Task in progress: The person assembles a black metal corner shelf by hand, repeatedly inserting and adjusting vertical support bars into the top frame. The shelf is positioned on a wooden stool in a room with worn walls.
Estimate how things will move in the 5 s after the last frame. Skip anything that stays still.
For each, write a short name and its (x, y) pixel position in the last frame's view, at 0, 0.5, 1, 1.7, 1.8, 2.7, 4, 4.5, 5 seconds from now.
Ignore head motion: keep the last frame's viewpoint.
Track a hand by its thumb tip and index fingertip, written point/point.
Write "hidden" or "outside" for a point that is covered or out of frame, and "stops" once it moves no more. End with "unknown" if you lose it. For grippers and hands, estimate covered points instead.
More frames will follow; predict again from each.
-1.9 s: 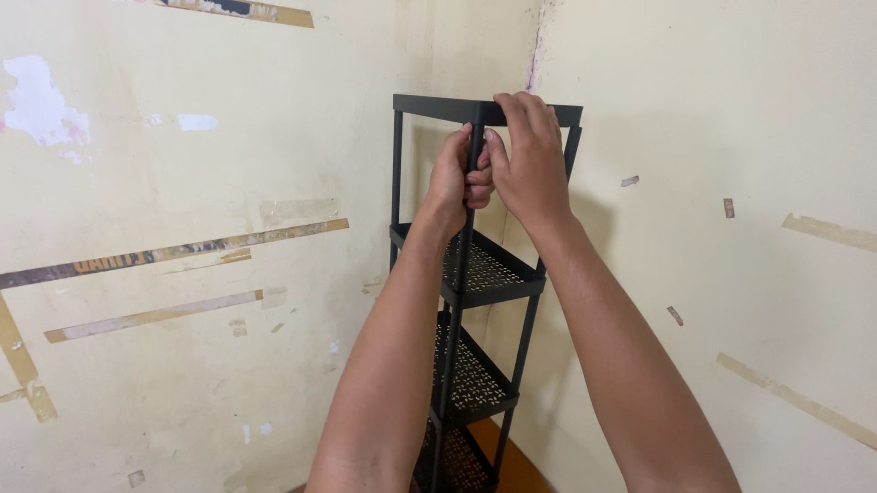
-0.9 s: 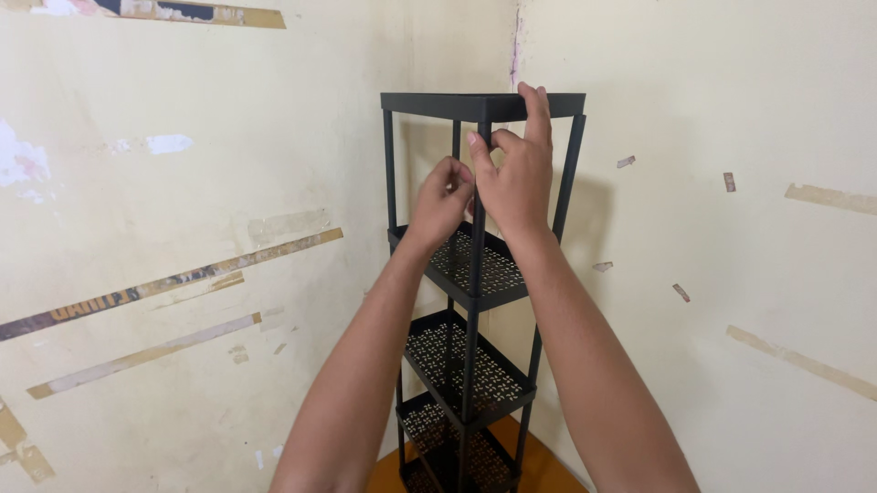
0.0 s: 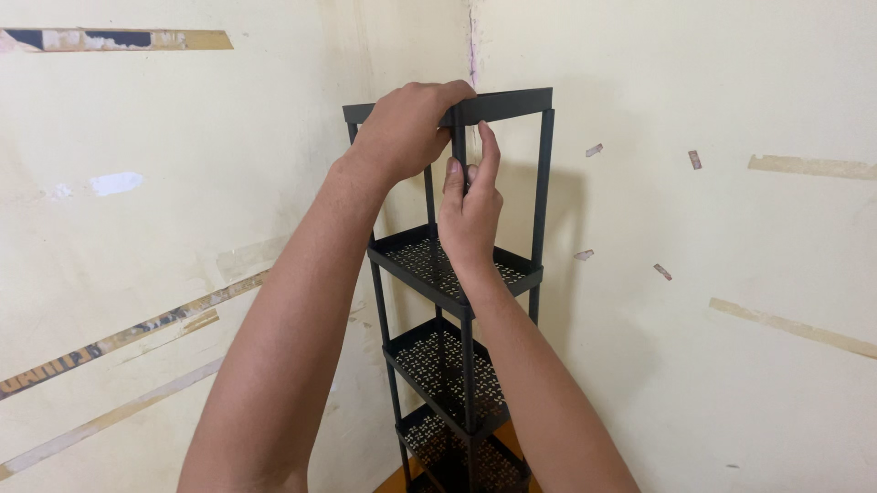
right hand: (457, 161)/(486, 121) (454, 157)/(476, 117) (477, 109)/(447, 160) (468, 113)/(439, 160) (472, 111)/(448, 164) (479, 107)/(463, 165) (482, 109)/(463, 167) (486, 97)/(474, 166) (482, 106)/(465, 165)

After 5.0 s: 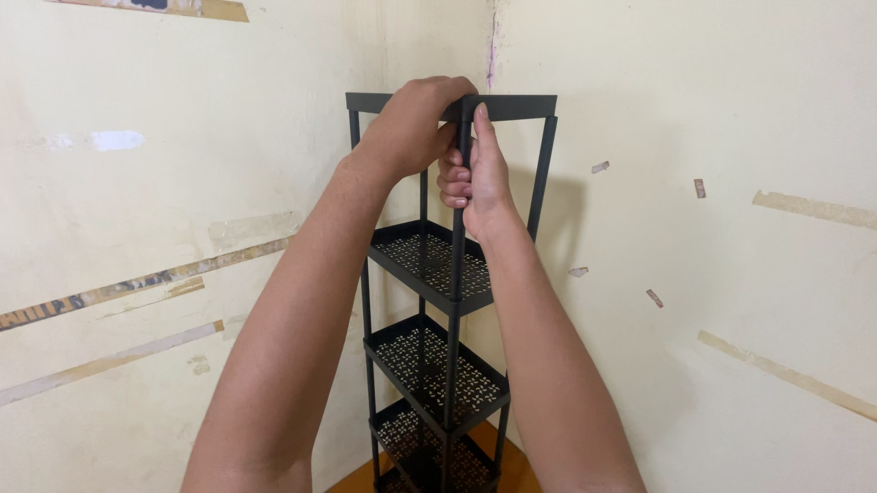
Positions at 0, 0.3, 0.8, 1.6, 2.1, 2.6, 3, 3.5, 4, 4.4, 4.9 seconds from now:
left hand: (448, 125)/(469, 100) (451, 125)/(473, 98) (459, 126)/(470, 102) (421, 195)/(419, 129) (418, 257)/(415, 267) (420, 256)/(420, 262) (420, 257)/(420, 264) (438, 259)/(433, 267) (467, 279)/(452, 280) (435, 282)/(435, 259) (374, 230)/(369, 223)
right hand: (487, 103)/(466, 161) (486, 102)/(471, 165) (486, 103)/(476, 165) (475, 146)/(467, 172) (454, 225)/(457, 233) (463, 227)/(471, 229) (469, 226)/(478, 226) (500, 228)/(504, 230) (531, 229)/(536, 230) (540, 233)/(543, 231) (548, 251)/(550, 245)

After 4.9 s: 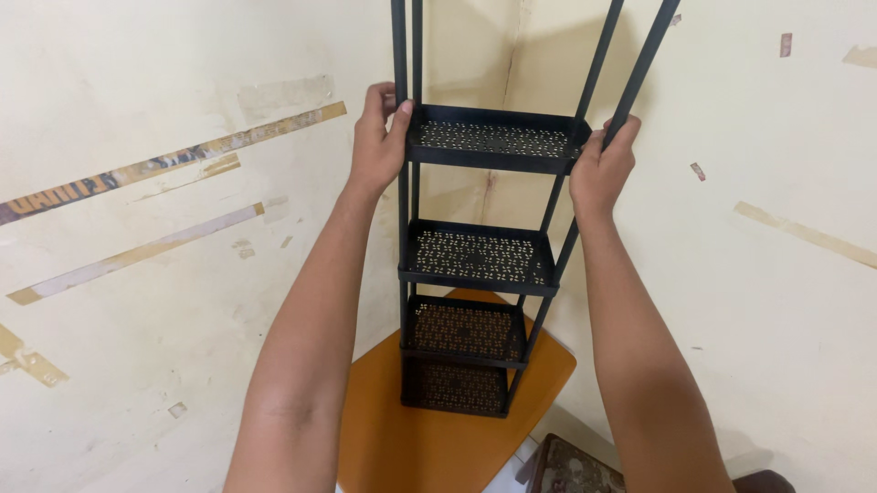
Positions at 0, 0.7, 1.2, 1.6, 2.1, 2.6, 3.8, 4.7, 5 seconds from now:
left hand: (409, 103)/(401, 95) (418, 120)/(413, 134) (424, 131)/(422, 141) (435, 138)/(431, 145) (440, 147)/(434, 149) (443, 152)/(438, 151) (453, 161)/(446, 145) outside outside
right hand: (602, 132)/(606, 126) (601, 126)/(604, 121) (596, 121)/(601, 120) (595, 119)/(599, 119) (589, 117)/(593, 115) (583, 116)/(587, 115) (581, 114)/(602, 100) outside outside

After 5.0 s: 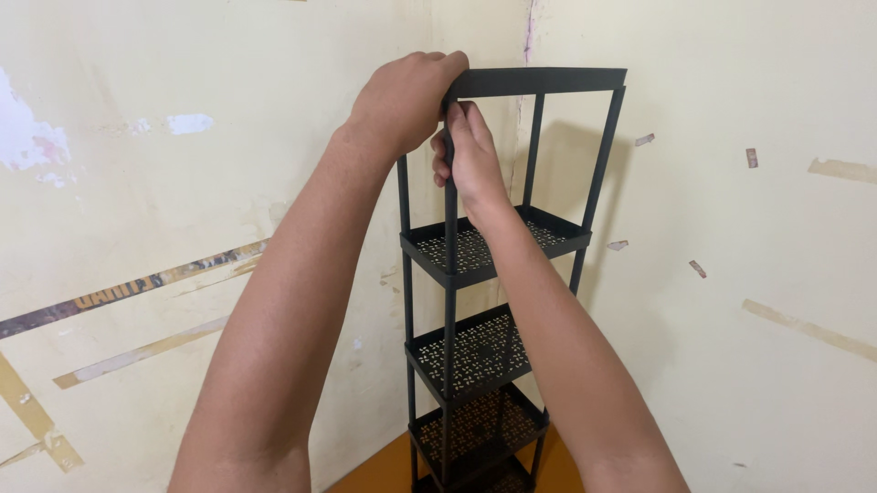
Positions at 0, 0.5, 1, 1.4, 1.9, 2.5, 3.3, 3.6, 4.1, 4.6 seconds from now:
left hand: (434, 100)/(450, 73) (440, 99)/(450, 77) (439, 104)/(446, 72) (438, 110)/(448, 76) (438, 111)/(438, 87) (431, 108)/(439, 84) (433, 108)/(442, 78) stops
right hand: (455, 104)/(437, 117) (457, 100)/(437, 124) (459, 100)/(439, 130) (461, 99)/(443, 135) (470, 92)/(449, 142) (472, 78)/(449, 134) (473, 86)/(455, 142) stops

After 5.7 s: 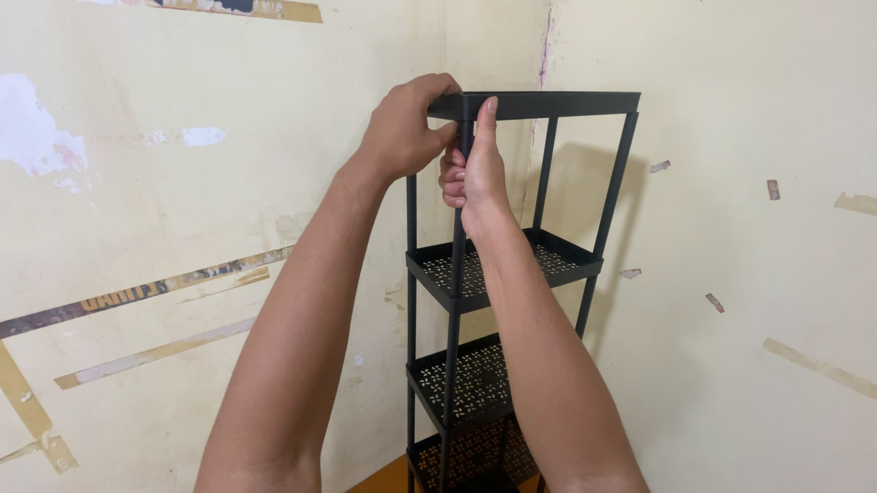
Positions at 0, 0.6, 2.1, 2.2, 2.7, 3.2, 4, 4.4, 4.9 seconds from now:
left hand: (452, 129)/(453, 102) (476, 97)/(458, 110) (452, 85)/(451, 104) (454, 85)/(452, 104) (461, 89)/(452, 105) stops
right hand: (501, 98)/(472, 160) (493, 100)/(468, 159) (488, 112)/(456, 159) (487, 114)/(454, 158) (483, 116)/(453, 159) stops

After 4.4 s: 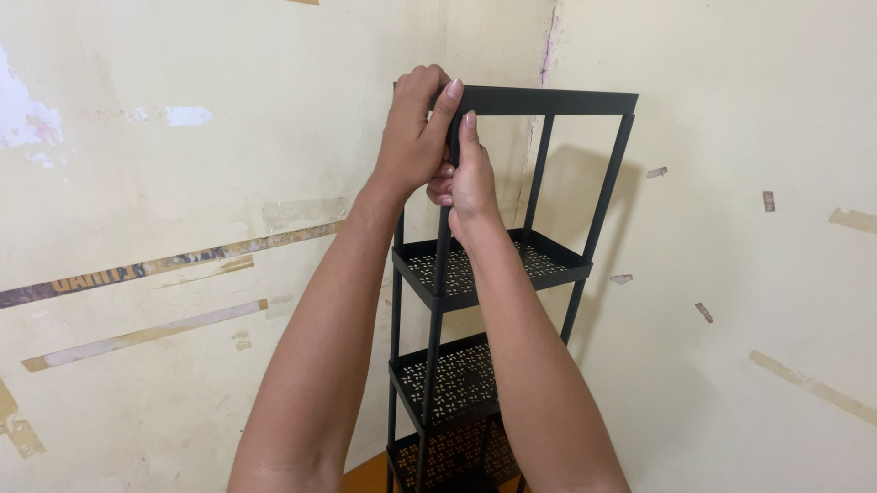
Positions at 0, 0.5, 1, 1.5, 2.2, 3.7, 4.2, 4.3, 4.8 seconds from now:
left hand: (458, 85)/(448, 98) (457, 85)/(448, 97) (458, 86)/(448, 100) (461, 84)/(449, 102) (462, 85)/(450, 103) (467, 87)/(450, 108) (468, 86)/(450, 109) (466, 86)/(448, 108) (464, 85)/(446, 116)
right hand: (477, 112)/(448, 156) (475, 113)/(448, 155) (474, 109)/(451, 159) (477, 109)/(452, 159) (478, 108)/(452, 156) (482, 103)/(454, 150) (485, 99)/(458, 151) stops

